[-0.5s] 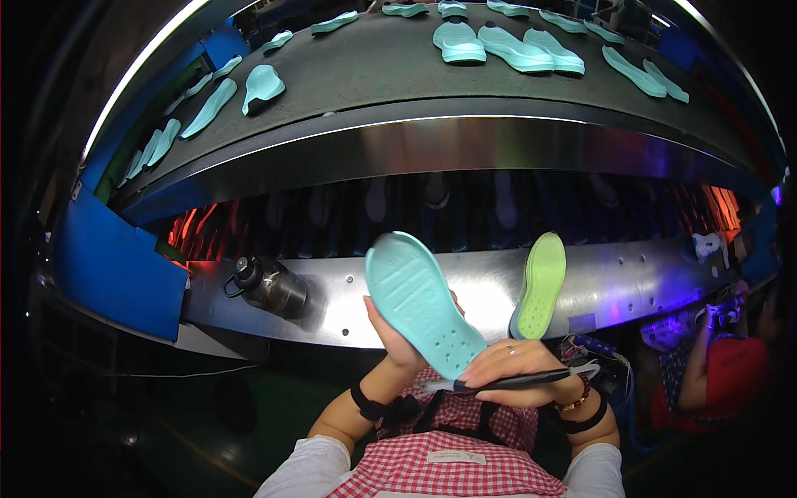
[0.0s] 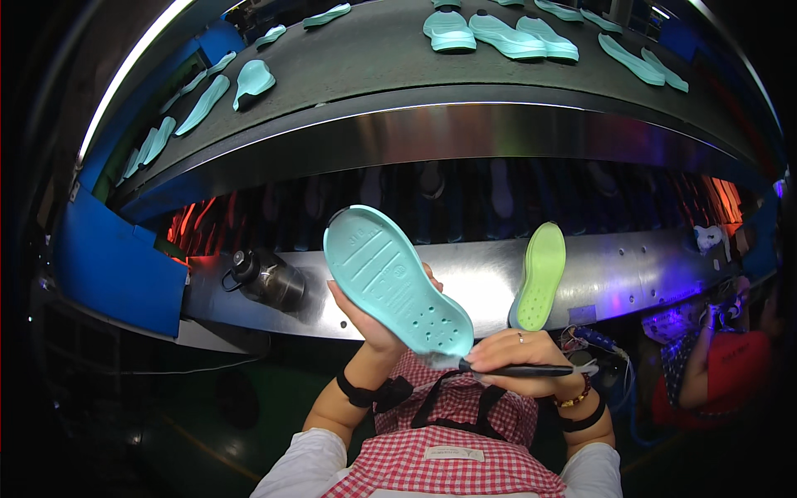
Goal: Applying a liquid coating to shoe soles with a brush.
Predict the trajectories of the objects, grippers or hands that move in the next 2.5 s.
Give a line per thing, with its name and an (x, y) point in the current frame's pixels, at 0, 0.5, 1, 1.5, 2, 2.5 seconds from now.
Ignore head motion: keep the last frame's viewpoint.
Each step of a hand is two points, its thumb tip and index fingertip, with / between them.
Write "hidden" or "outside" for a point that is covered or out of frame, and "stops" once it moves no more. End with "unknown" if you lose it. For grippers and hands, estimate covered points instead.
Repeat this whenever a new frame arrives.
turquoise shoe sole: (396, 284) (465, 264) (495, 321) (468, 323) (461, 339) (434, 314)
black-handled brush: (511, 369) (508, 368) (518, 378) (540, 345) (508, 337) (505, 393)
left hand: (326, 284)/(403, 247) (404, 292)/(450, 278) (451, 313)/(481, 316) (407, 315)/(443, 313) (416, 294)/(478, 306) (380, 287)/(441, 279)
right hand: (485, 381)/(478, 367) (489, 381)/(479, 366) (504, 385)/(489, 380) (524, 356)/(517, 341) (496, 347)/(492, 330) (492, 396)/(487, 387)

